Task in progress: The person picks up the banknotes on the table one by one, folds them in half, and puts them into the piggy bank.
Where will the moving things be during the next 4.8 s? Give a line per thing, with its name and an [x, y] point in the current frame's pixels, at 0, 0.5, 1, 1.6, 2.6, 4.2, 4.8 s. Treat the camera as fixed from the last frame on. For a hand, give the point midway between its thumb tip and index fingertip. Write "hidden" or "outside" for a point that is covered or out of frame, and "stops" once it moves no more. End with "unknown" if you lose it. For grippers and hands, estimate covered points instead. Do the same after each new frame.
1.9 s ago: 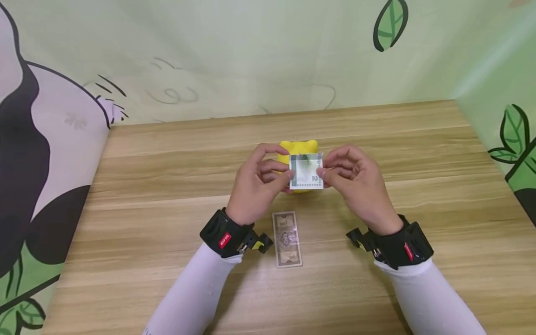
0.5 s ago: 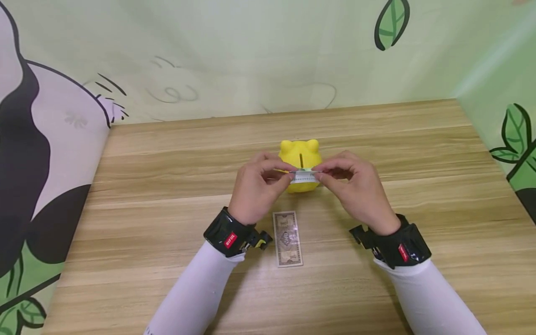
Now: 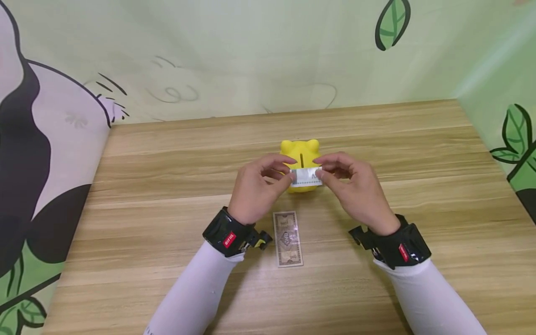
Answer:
left hand: [290, 170] [291, 171] [293, 174] [293, 175] [297, 179] [300, 187] [302, 181]
right hand: [310, 168] [309, 170] [307, 173] [306, 174] [304, 178] [302, 177] [311, 178]

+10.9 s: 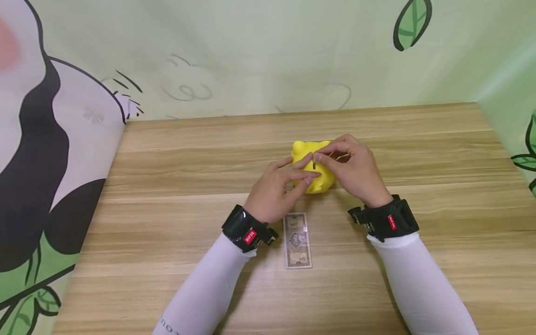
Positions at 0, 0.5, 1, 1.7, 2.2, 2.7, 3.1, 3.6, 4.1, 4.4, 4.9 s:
right hand: [309, 157] [309, 161] [309, 161] [310, 163] [311, 163] [311, 163] [311, 163] [321, 167] [323, 204] [322, 218] [319, 218]

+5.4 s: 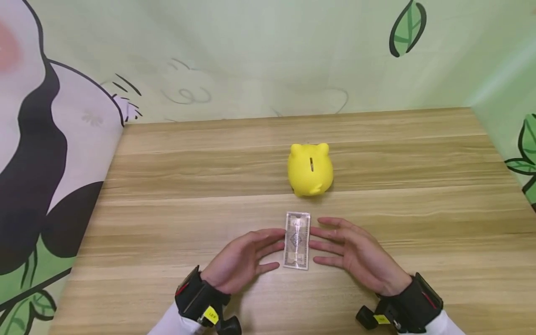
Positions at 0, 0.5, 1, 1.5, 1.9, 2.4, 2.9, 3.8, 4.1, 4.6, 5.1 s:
brown patterned banknote: [296, 240] [302, 228] [313, 176] [317, 176] [316, 182] [317, 178] [314, 176] [314, 174] [313, 174] [312, 178] [312, 180]
left hand: [272, 227] [278, 217] [295, 175] [301, 171] [302, 173] [299, 172] [295, 170] [299, 173] stops
right hand: [317, 221] [314, 214] [314, 172] [316, 170] [318, 174] [319, 170] [321, 168] [316, 172] stops

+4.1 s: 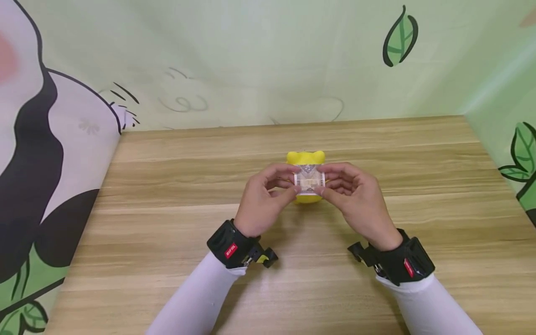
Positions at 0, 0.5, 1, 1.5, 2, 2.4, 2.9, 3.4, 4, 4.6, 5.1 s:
brown patterned banknote: [309, 181] [308, 185] [309, 186] [308, 186] [308, 186] [309, 187] [308, 190] [308, 191] [307, 195] [306, 189] [332, 181]
left hand: [295, 179] [295, 182] [295, 182] [296, 182] [296, 183] [298, 186] [300, 190] [299, 192] [301, 193] [296, 186] [301, 186]
right hand: [311, 178] [309, 184] [310, 182] [310, 182] [308, 183] [308, 185] [305, 190] [302, 192] [305, 192] [306, 188] [327, 179]

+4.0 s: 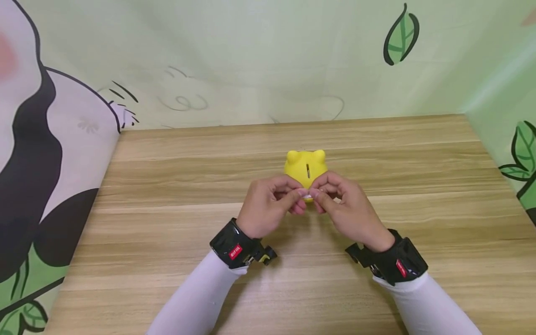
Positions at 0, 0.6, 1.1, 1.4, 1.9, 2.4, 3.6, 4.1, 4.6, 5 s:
brown patterned banknote: [307, 195] [306, 188] [332, 180] [333, 179] [318, 171] [314, 167] [308, 165] [310, 169] stops
right hand: [305, 191] [306, 187] [327, 178] [328, 174] [314, 158] [304, 153] [297, 154] [300, 157] [296, 163] [301, 169]

